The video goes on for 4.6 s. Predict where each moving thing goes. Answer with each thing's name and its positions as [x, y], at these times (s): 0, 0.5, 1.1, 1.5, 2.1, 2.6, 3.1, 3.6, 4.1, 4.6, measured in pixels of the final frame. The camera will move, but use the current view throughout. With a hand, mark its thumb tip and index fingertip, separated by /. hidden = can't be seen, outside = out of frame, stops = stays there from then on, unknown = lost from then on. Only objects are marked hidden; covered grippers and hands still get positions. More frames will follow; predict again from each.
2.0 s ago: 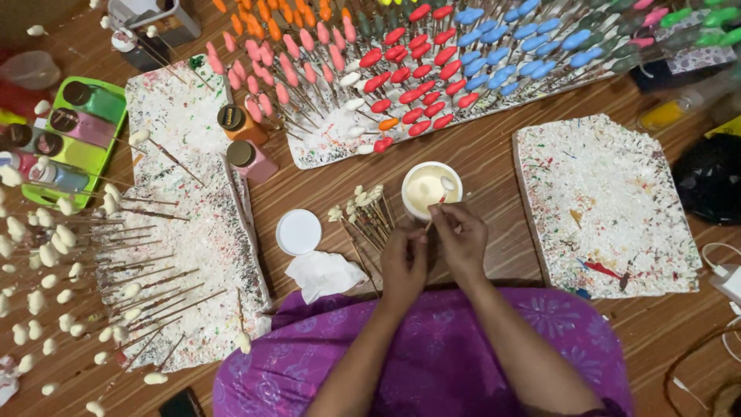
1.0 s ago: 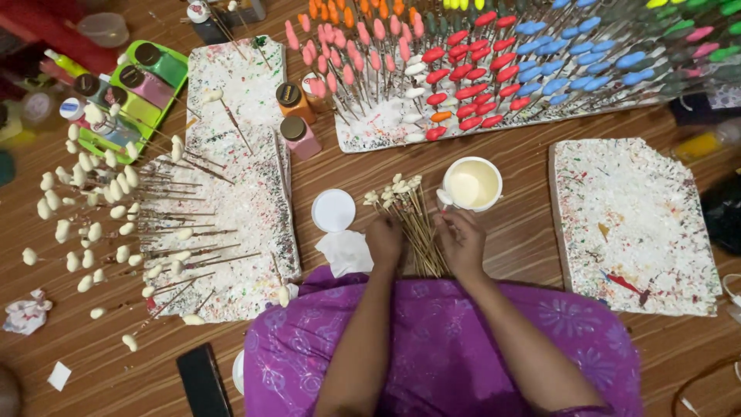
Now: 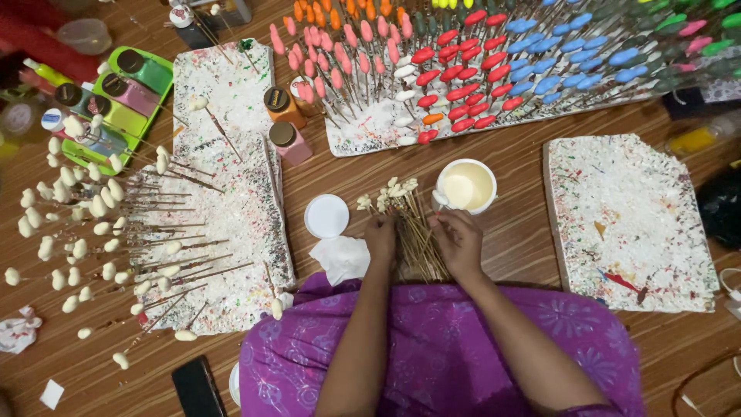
wooden stick with a white bud tip and reddish stain: [442, 226] [438, 230] [440, 227] [447, 224] [456, 219] stops
wooden stick with a cream bud tip and green stain: hidden [384, 237] [383, 233] [377, 226] [377, 206] stops
left hand: [392, 218]/[392, 222] [389, 216]/[390, 217] [385, 206]/[386, 199] [388, 219]/[390, 214] [347, 212]/[346, 204] [354, 214]/[352, 206] [357, 213]/[354, 208] [352, 214]/[349, 210] [361, 214]/[357, 210] [360, 214]/[356, 210]
right hand: [431, 219]/[432, 222] [435, 217]/[437, 220] [441, 215]/[441, 219] [445, 212]/[442, 217] [453, 211]/[451, 211] [455, 209]/[456, 211] [456, 208]/[455, 212] [458, 210]/[453, 212] stops

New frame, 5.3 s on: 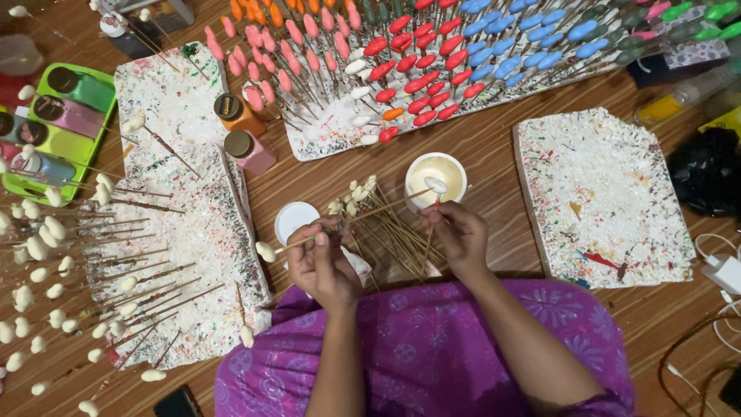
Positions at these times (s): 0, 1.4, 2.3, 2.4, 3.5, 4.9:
wooden stick with a white bud tip and reddish stain: [432, 226] [432, 227] [432, 227] [432, 227] [436, 226] [451, 213]
wooden stick with a cream bud tip and green stain: [345, 222] [355, 217] [354, 218] [355, 218] [337, 218] [367, 245]
left hand: [320, 233]/[315, 228] [327, 230]/[324, 223] [324, 230]/[321, 223] [325, 229]/[322, 223] [308, 234]/[305, 226] [363, 230]/[383, 212]
right hand: [436, 213]/[429, 214] [436, 213]/[428, 215] [435, 212]/[426, 214] [435, 212]/[426, 213] [432, 212]/[432, 207] [440, 212]/[447, 202]

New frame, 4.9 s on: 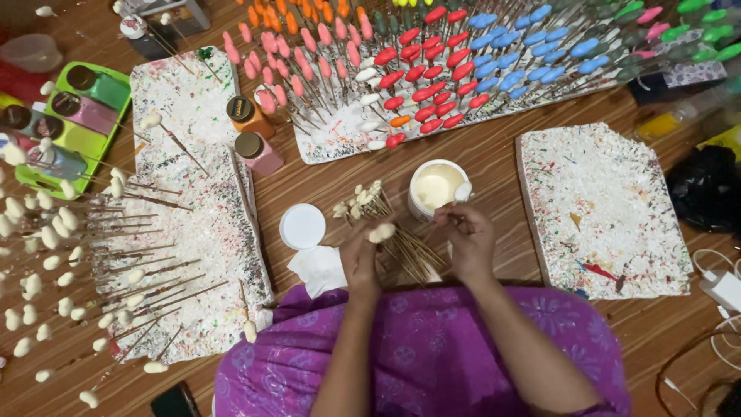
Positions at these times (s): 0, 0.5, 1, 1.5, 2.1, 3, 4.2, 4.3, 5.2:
wooden stick with a white bud tip and reddish stain: [453, 220] [428, 237] [389, 217] [326, 225] [322, 124] [334, 104] [344, 98] [343, 97] [347, 75]
wooden stick with a cream bud tip and green stain: [370, 247] [419, 254] [430, 254] [425, 241] [400, 210] [403, 213] [405, 209] [405, 210] [447, 184]
left hand: [368, 232]/[387, 215] [422, 252]/[424, 239] [396, 233]/[396, 227] [353, 210]/[355, 205] [356, 125]/[353, 110] [365, 121]/[364, 106] [370, 122]/[371, 121] [368, 115]/[367, 108] [427, 191]/[431, 180]
right hand: [442, 218]/[449, 209] [431, 234]/[442, 227] [399, 251]/[399, 239] [404, 227]/[405, 224] [393, 193]/[393, 185] [397, 205]/[398, 198] [398, 202]/[402, 198] [397, 202]/[401, 198] [452, 175]/[456, 178]

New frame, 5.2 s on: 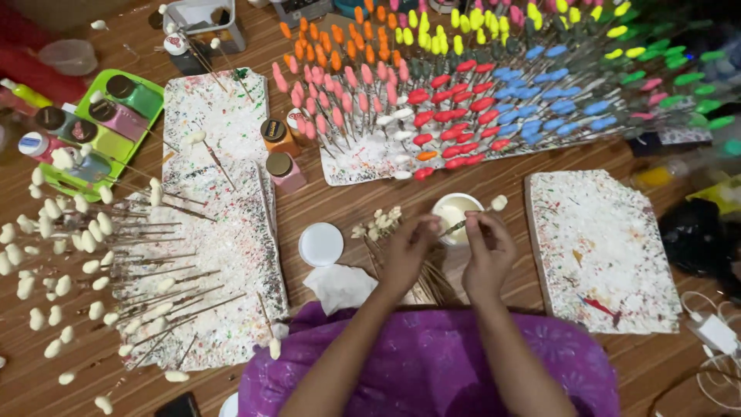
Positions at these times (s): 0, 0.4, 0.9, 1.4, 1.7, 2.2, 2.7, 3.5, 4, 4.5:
wooden stick with a cream bud tip and green stain: [461, 224] [430, 225] hidden hidden hidden [427, 227] [420, 236] [425, 236] stops
left hand: [440, 228]/[443, 217] [422, 240]/[421, 227] [430, 211]/[434, 217] [441, 208]/[443, 215] [442, 209]/[443, 215] [413, 246]/[403, 236] [411, 262]/[418, 240] [413, 272]/[423, 244] stops
right hand: [469, 217]/[472, 220] [461, 236]/[471, 222] [434, 247]/[471, 203] [436, 247]/[469, 200] [435, 247]/[469, 199] [433, 244]/[469, 202] stops

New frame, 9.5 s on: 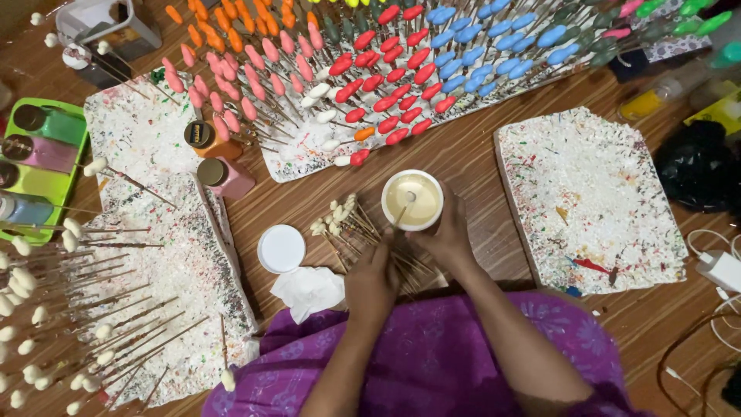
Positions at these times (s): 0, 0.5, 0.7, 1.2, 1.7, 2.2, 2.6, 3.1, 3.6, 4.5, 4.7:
wooden stick with a cream bud tip and green stain: [395, 226] [397, 227] [393, 226] [393, 229] [391, 225] [396, 233] [387, 254] [390, 257] [400, 226] [416, 223] [416, 222]
left hand: [387, 261]/[391, 235] [390, 251]/[389, 232] [385, 257]/[383, 244] [389, 267]/[387, 245] [385, 263]/[382, 250] [392, 244]/[391, 233] [397, 248]/[399, 245] [404, 252]/[408, 250] [398, 241]/[392, 235] [364, 233]/[361, 236] [366, 233]/[358, 232]
right hand: [402, 234]/[439, 181] [402, 236]/[440, 182] [403, 235]/[439, 181] [403, 235]/[441, 181] [401, 234]/[441, 179] [434, 214]/[446, 185] [439, 211]/[443, 192] [430, 214]/[431, 204] [406, 235]/[406, 221] [414, 220]/[415, 216] [413, 220]/[414, 217]

